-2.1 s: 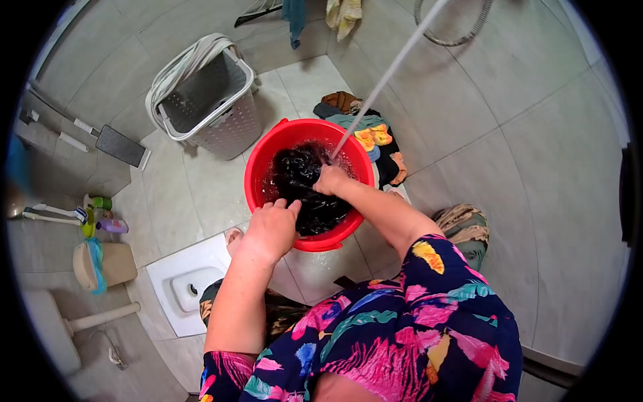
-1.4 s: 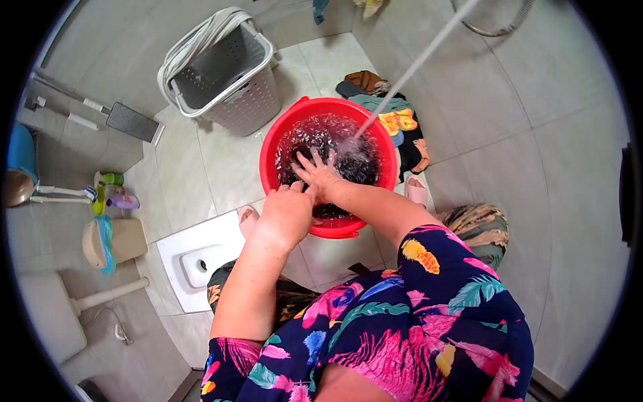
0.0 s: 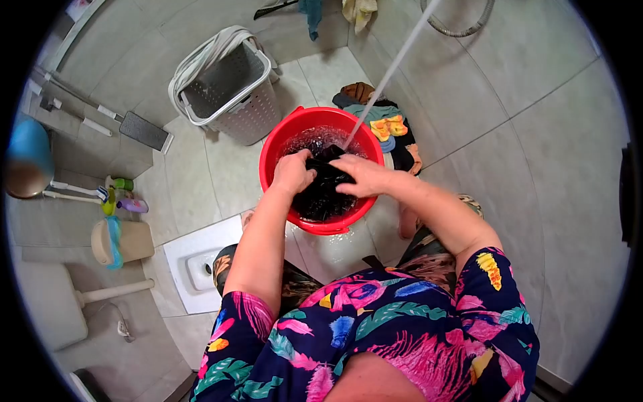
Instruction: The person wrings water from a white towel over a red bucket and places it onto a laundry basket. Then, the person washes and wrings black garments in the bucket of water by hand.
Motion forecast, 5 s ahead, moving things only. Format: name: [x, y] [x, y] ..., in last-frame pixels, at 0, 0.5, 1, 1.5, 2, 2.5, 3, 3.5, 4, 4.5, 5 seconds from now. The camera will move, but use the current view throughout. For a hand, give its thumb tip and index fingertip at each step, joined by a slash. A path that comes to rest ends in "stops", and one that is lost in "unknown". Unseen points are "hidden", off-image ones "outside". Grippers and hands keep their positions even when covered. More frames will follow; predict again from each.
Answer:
black garment with drawstring: [323, 184] [320, 174] [327, 171] [347, 163] [325, 167] [318, 167] [333, 172] [328, 173] [330, 168] [327, 177] [356, 174]
left hand: [313, 175]/[311, 154] [330, 188]/[328, 170] [310, 170]/[309, 162] [377, 167]/[366, 155] [302, 155]/[297, 140] [329, 176]/[326, 162] [339, 151]/[329, 139] [312, 155]/[300, 153] [336, 172]/[307, 151] [317, 170]/[312, 149] [368, 158]/[362, 147]
right hand: [338, 190]/[329, 165] [337, 182]/[336, 164] [331, 170]/[332, 181] [354, 136]/[328, 148] [337, 154]/[334, 163] [330, 166]/[327, 171] [348, 151]/[328, 174] [335, 146]/[328, 146] [316, 210]/[316, 192] [335, 147]/[326, 155] [340, 144]/[331, 153]

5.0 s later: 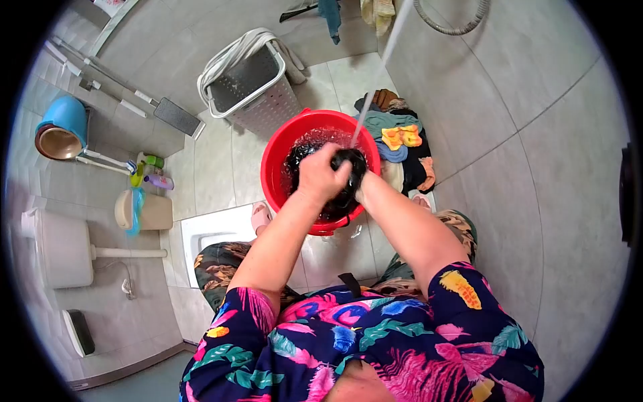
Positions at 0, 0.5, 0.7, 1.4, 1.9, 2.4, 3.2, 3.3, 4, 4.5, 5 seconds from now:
black garment with drawstring: [340, 179] [328, 173] [327, 176] [330, 157] [326, 182] [324, 163] [330, 173] [319, 182] [323, 184] [322, 185] [325, 168]
left hand: [345, 163]/[342, 151] [325, 175]/[321, 145] [325, 176]/[318, 155] [349, 182]/[351, 166] [310, 165]/[307, 166] [290, 125]/[326, 130] [360, 130]/[353, 132] [368, 135]/[360, 137] [335, 186]/[337, 166] [319, 158]/[314, 156] [380, 163]/[372, 162]
right hand: [333, 148]/[323, 155] [342, 148]/[344, 151] [337, 151]/[340, 153] [347, 130]/[324, 143] [337, 162]/[335, 154] [340, 129]/[323, 129] [352, 134]/[340, 136] [352, 134]/[339, 135] [335, 197]/[336, 173] [321, 168]/[328, 172] [350, 131]/[327, 140]

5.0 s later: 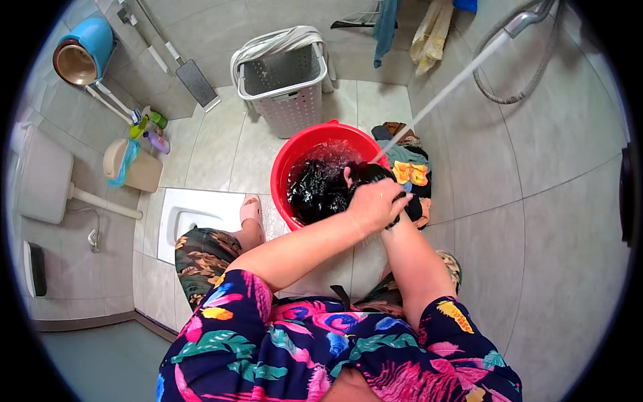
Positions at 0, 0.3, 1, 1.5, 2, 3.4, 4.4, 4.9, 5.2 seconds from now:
black garment with drawstring: [347, 183] [337, 188] [351, 191] [342, 179] [342, 190] [323, 156] [328, 183] [265, 124] [198, 122]
left hand: [403, 194]/[396, 190] [345, 147]/[340, 154] [354, 183]/[366, 173] [325, 151]/[324, 139] [329, 208]/[341, 179] [299, 155]/[304, 114] [321, 190]/[322, 161] [290, 175]/[244, 94] [207, 103]/[215, 77]
right hand: [377, 156]/[352, 157] [351, 164]/[340, 165] [372, 160]/[347, 167] [367, 158]/[364, 156] [351, 207]/[346, 183] [343, 132]/[344, 115] [342, 177]/[337, 156] [266, 75]/[264, 51] [151, 79]/[168, 70]

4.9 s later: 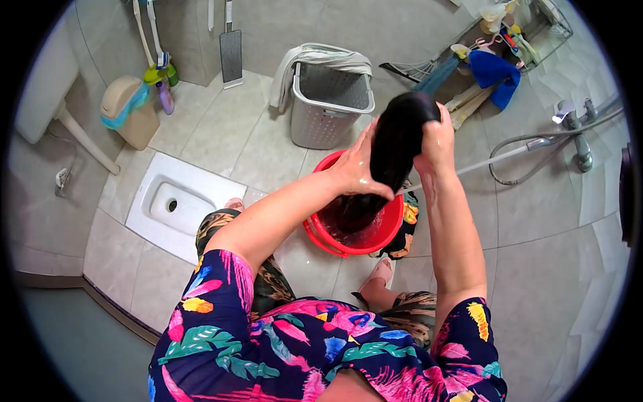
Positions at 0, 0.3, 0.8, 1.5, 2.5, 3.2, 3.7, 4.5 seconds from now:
black garment with drawstring: [392, 151] [334, 117] [302, 119] [293, 159] [230, 118] [285, 128] [250, 112] [224, 153]
left hand: [390, 195]/[379, 117] [365, 110]/[354, 84] [289, 98]/[315, 99] [314, 146]/[304, 143] [245, 102]/[236, 104] [282, 166]/[280, 135] [234, 128]/[244, 115] [239, 109]/[255, 111]
right hand: [417, 120]/[417, 99] [317, 46]/[323, 47] [333, 63]/[293, 64] [281, 103]/[288, 99] [272, 158]/[229, 184] [287, 110]/[269, 114] [261, 119]/[256, 123] [266, 113]/[268, 95]

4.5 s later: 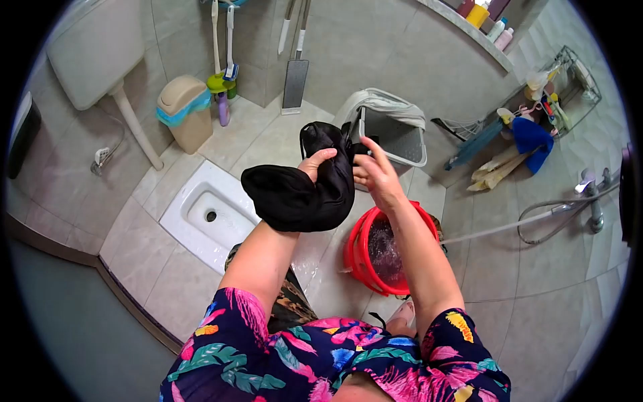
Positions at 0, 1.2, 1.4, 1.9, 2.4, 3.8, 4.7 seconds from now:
black garment with drawstring: [313, 188] [345, 214] [346, 214] [334, 210] [333, 209] [356, 170] [366, 181]
left hand: [337, 151]/[348, 156] [376, 194]/[370, 185] [372, 190]/[360, 182] [364, 166]/[344, 151] [365, 181]/[362, 172] [326, 145]/[333, 145] [355, 168]/[368, 173]
right hand: [363, 162]/[361, 144] [340, 158]/[343, 155] [338, 160]/[340, 156] [338, 144]/[335, 152] [329, 151]/[342, 147] [415, 171]/[417, 172] [384, 145]/[382, 148]

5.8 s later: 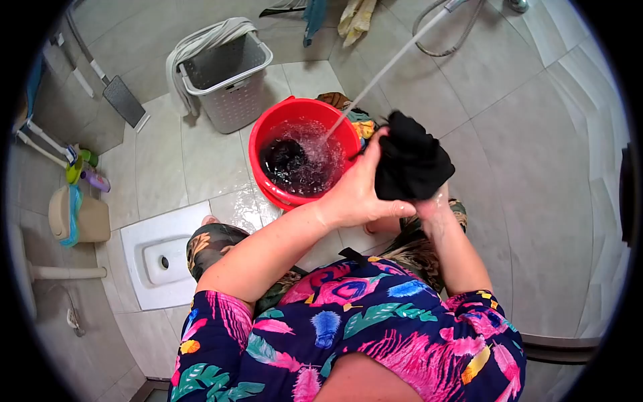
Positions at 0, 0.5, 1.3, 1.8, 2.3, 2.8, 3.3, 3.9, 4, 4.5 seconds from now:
black garment with drawstring: [411, 159] [412, 152] [366, 133] stops
smaller black garment: [284, 161] [284, 161] [276, 167] [324, 142] [322, 153] [313, 164] [333, 150] [330, 147] [327, 159] [314, 159]
left hand: [409, 209]/[386, 134] [375, 233]/[385, 208] [298, 186]/[297, 170] [332, 145]/[329, 146] [376, 126]/[358, 131] [292, 166]/[275, 149] [328, 145]/[325, 136] [362, 120]/[354, 119] [334, 113]/[325, 113] [309, 143]/[286, 135]
right hand: [418, 146]/[398, 134] [406, 147]/[401, 136] [366, 136]/[367, 137] [339, 138]/[331, 157] [340, 124]/[323, 130] [338, 141]/[337, 147] [342, 121]/[333, 141] [335, 128]/[316, 135] [330, 131]/[316, 139] [324, 166]/[325, 163]

